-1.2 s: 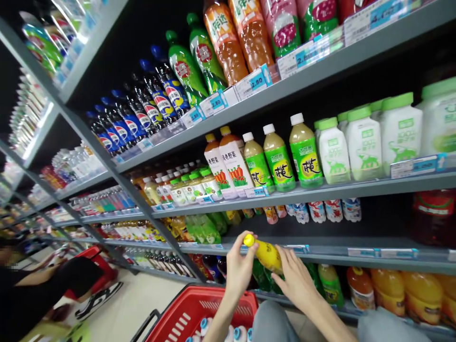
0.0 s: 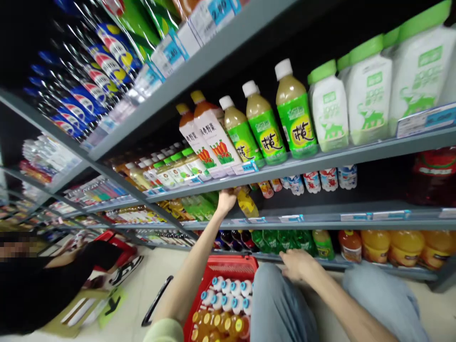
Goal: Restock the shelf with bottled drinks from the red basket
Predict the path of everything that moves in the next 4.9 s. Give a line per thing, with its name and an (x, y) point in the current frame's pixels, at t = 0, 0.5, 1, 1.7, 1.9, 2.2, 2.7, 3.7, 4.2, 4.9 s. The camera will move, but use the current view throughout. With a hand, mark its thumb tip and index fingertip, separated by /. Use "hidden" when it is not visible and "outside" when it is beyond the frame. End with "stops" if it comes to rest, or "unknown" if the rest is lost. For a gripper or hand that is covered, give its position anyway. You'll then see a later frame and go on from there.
yellow Schweppes bottle: (245, 201) (245, 200) (241, 199) (228, 197) (228, 197) (228, 200) (227, 198) stops
left hand: (242, 187)/(238, 190) (252, 208)/(241, 199) (250, 210)/(237, 203) (234, 206)/(222, 201) (232, 205)/(218, 197) (231, 207)/(223, 192) (230, 205)/(222, 192) (209, 233)/(205, 226) (197, 305)/(194, 305) outside/(227, 337)
right hand: (286, 274)/(281, 256) (286, 274)/(282, 257) (286, 273)/(283, 257) (287, 273)/(282, 258) (287, 273)/(282, 259) (287, 274)/(282, 260) (287, 273)/(283, 261) (289, 270)/(284, 263) (288, 275)/(291, 269) (289, 274)/(292, 269)

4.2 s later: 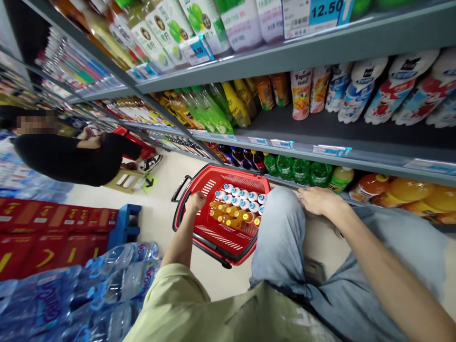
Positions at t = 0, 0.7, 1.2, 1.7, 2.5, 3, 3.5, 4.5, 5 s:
yellow Schweppes bottle: hidden hidden (234, 222) (230, 221) (237, 195) (259, 166) (339, 122) (387, 127) (366, 115)
left hand: (206, 197)/(204, 197) (232, 223)/(230, 218) (235, 225)/(234, 221) (229, 222)/(227, 217) (226, 193)/(228, 189) unknown
right hand: (299, 198)/(300, 194) (300, 198)/(301, 194) (300, 198)/(298, 194) (303, 199)/(296, 194) (304, 198)/(293, 190) (275, 189)/(277, 155) (310, 143)/(317, 137) (369, 126)/(348, 126) (373, 118)/(355, 116)

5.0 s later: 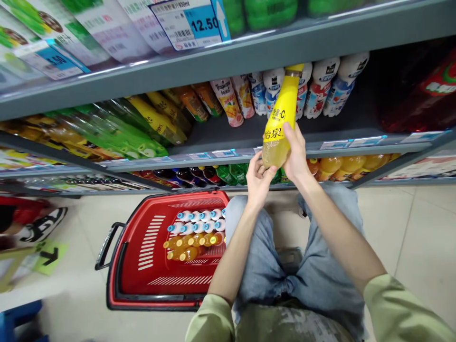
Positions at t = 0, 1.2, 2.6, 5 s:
yellow Schweppes bottle: (281, 119) (302, 144) (179, 133) hidden
left hand: (276, 166)/(263, 152) (274, 164)/(273, 157) (159, 123)/(148, 115) unknown
right hand: (286, 121)/(276, 120) (299, 124)/(308, 127) (236, 184)/(234, 183) (243, 196)/(242, 192)

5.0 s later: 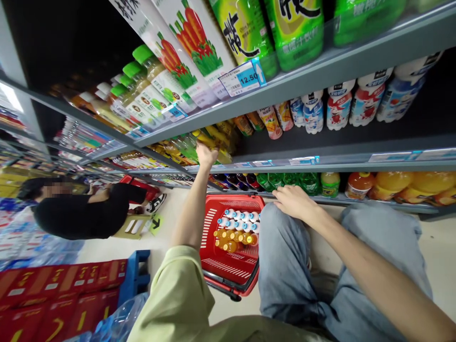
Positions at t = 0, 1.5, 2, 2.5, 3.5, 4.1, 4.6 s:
orange Qoo juice bottle: (231, 247) (231, 247) (231, 247) (231, 247) (229, 242) (236, 210) (278, 169)
right hand: (276, 201)/(276, 198) (260, 216)/(265, 209) (262, 215)/(265, 208) (262, 215)/(265, 208) (257, 214)/(263, 207) (253, 222)/(250, 195) (266, 188)/(273, 171)

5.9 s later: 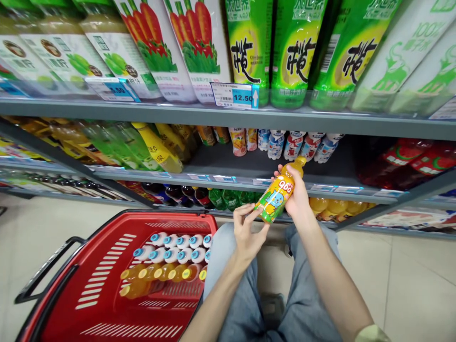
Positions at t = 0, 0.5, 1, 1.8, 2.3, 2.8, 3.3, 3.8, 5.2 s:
orange Qoo juice bottle: (280, 192) (280, 192) (279, 191) (245, 198) (222, 168) (216, 154) (216, 153) (213, 151) (198, 141)
left hand: (264, 217)/(262, 210) (267, 217)/(256, 212) (278, 224)/(262, 202) (251, 210)/(238, 193) (218, 166)/(199, 152) (216, 154)/(199, 140) (221, 151)/(205, 137) (222, 161)/(204, 149) (205, 149)/(189, 140)
right hand: (286, 166)/(287, 168) (286, 166)/(287, 167) (269, 179)/(278, 166) (238, 208)/(250, 169) (241, 204)/(257, 163) (241, 203)/(250, 167) (241, 204)/(246, 170) (243, 205)/(241, 176) (239, 212)/(233, 184)

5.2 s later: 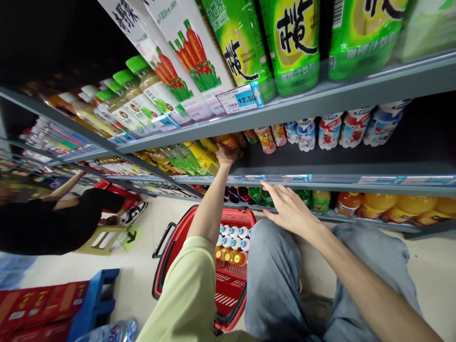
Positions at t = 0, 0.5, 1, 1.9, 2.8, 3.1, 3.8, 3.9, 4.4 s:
left hand: (238, 150)/(224, 144) (237, 148)/(223, 144) (237, 148)/(223, 144) (216, 189)/(207, 177) (224, 260)/(227, 250) (237, 268)/(241, 253) (210, 259)/(205, 255) (210, 262)/(205, 259) (216, 264)/(212, 262)
right hand: (268, 208)/(259, 182) (268, 209)/(259, 182) (269, 209)/(260, 182) (267, 213)/(260, 194) (251, 240)/(253, 232) stops

